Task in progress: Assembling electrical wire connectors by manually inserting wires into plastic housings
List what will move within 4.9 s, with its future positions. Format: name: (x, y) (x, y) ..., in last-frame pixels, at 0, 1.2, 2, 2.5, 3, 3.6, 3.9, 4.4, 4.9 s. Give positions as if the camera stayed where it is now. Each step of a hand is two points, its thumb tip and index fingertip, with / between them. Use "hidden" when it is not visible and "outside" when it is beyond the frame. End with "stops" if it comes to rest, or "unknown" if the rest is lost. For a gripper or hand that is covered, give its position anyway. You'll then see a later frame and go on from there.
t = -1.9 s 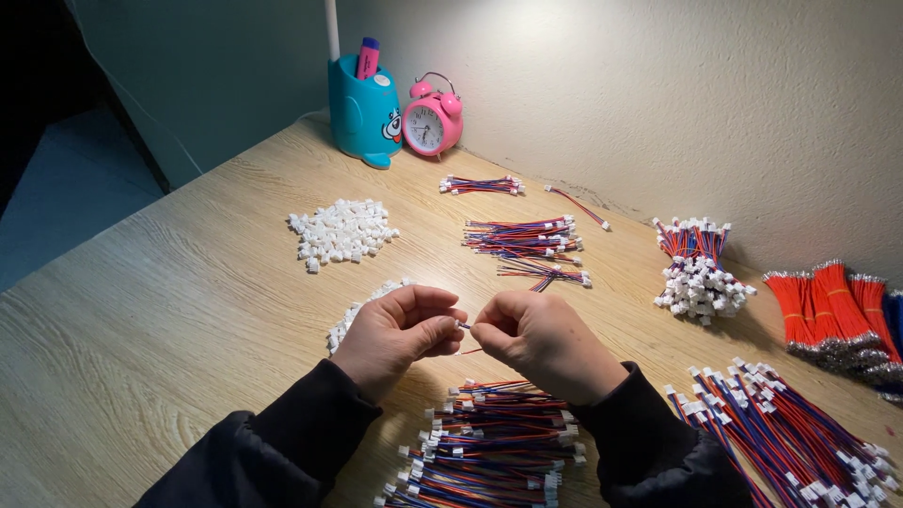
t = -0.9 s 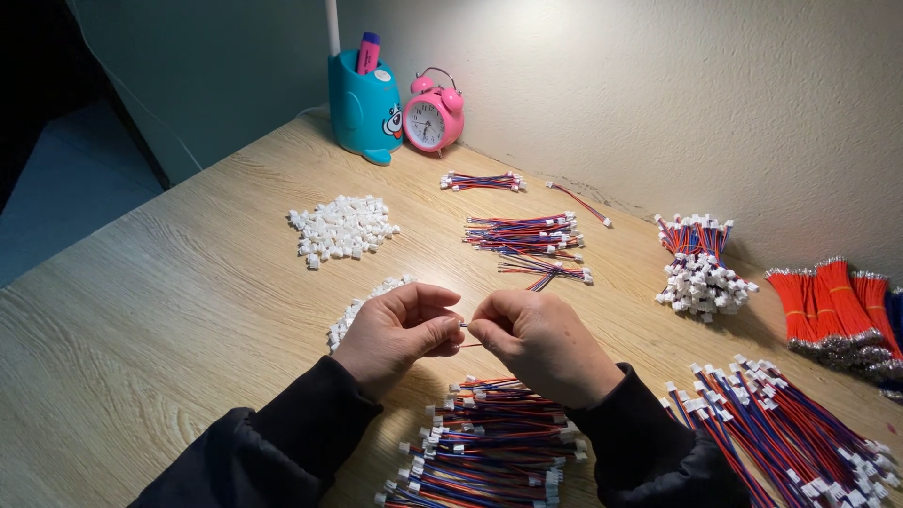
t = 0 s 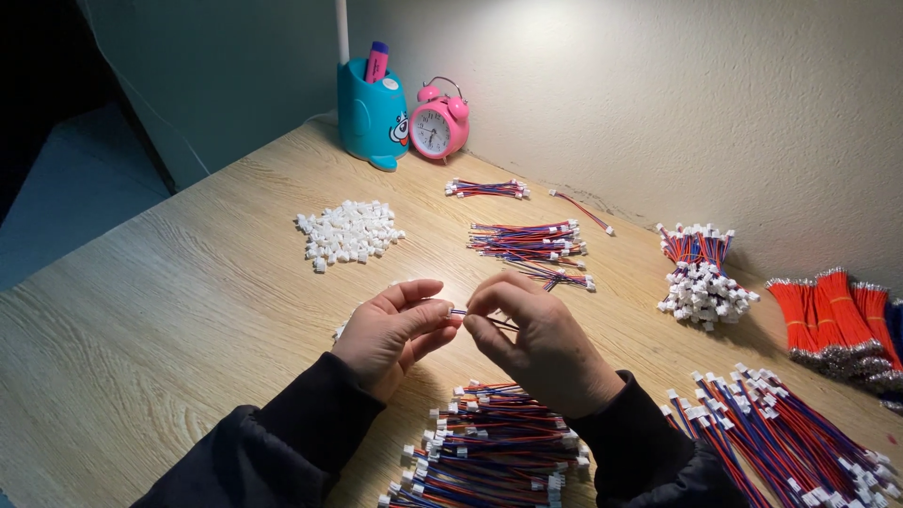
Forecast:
three-wire cable with white plug: (491, 320) (481, 312) (474, 316) (478, 311) (504, 351) (525, 389) hidden hidden hidden
three-wire cable with white plug: hidden hidden hidden hidden hidden (542, 276) (534, 273) (547, 253) (474, 306)
left hand: (446, 307)/(439, 289) (443, 303)/(442, 294) (446, 304)/(445, 294) (446, 300)/(442, 292) (465, 340)/(471, 321) (502, 405)/(505, 396) (495, 382)/(501, 357) (467, 322)/(470, 288) (463, 312)/(466, 312)
right hand: (464, 319)/(463, 320) (472, 313)/(476, 318) (469, 313)/(474, 323) (465, 308)/(474, 318) (559, 262)/(554, 259) (578, 290)/(586, 286) (571, 289)/(580, 285) (587, 254)/(593, 252) (485, 314)/(489, 304)

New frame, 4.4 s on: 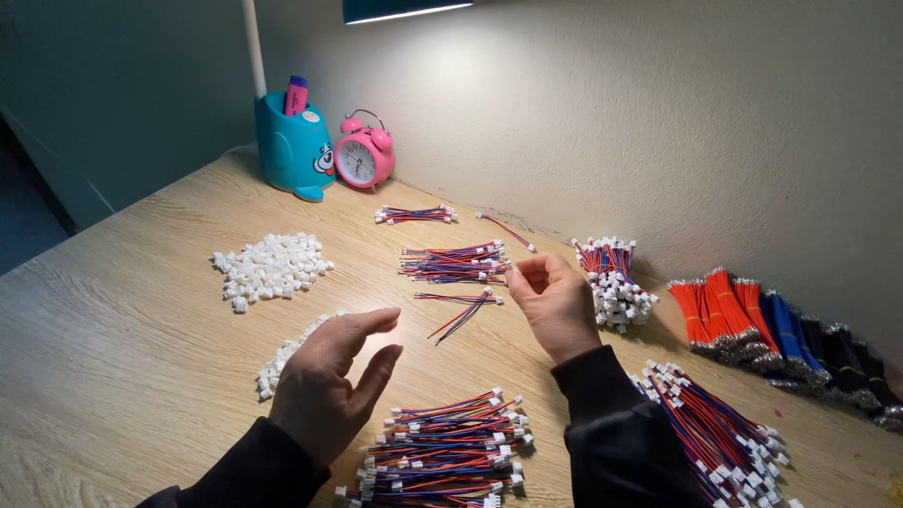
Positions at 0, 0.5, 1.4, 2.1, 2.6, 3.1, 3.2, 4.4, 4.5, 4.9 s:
three-wire cable with white plug: (474, 274) (399, 334) (400, 338) (398, 345) (414, 342) (412, 346) (412, 346) (410, 350) stops
small white connector housing: hidden hidden hidden hidden hidden hidden (371, 324) (389, 343) stops
left hand: (393, 350)/(395, 316) (387, 341)/(391, 340) (384, 343)/(386, 347) (383, 339)/(389, 343) (363, 338)/(360, 312) (376, 323)/(375, 318) (372, 328)/(377, 316) (383, 340)/(392, 333) (384, 340)/(393, 333) (389, 345)/(395, 338)
right hand: (509, 272)/(515, 270) (409, 340)/(411, 331) (408, 344)/(415, 359) (401, 344)/(400, 347) (416, 341)/(418, 345) (415, 348)/(415, 351) (416, 345)/(416, 350) (414, 351)/(415, 354) stops

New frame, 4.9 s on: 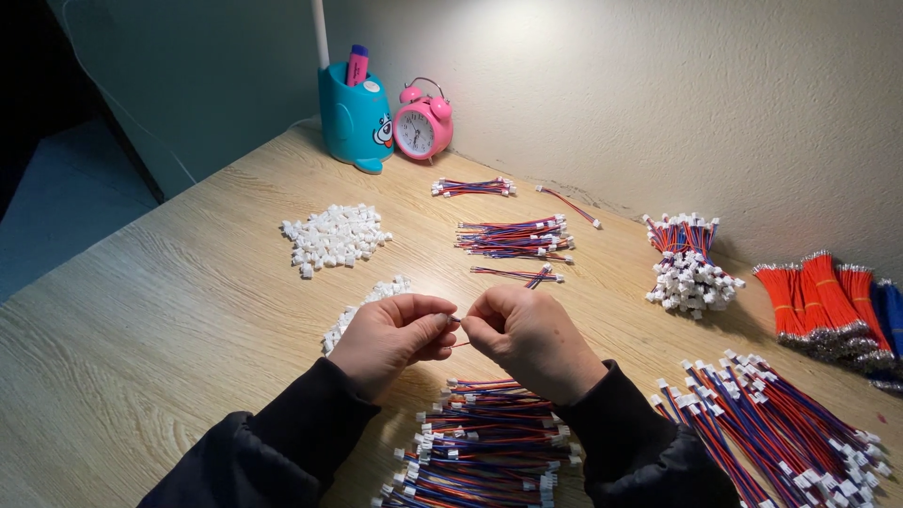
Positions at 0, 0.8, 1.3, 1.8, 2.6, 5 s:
bunch of finished cables with white plugs: (487, 444) (487, 444) (487, 444) (487, 444) (487, 444) (636, 391)
right hand: (471, 325)/(472, 331) (466, 323)/(465, 323) (468, 321)/(474, 323) (468, 316)/(472, 320) (468, 351)/(475, 321) (638, 390)/(644, 358)

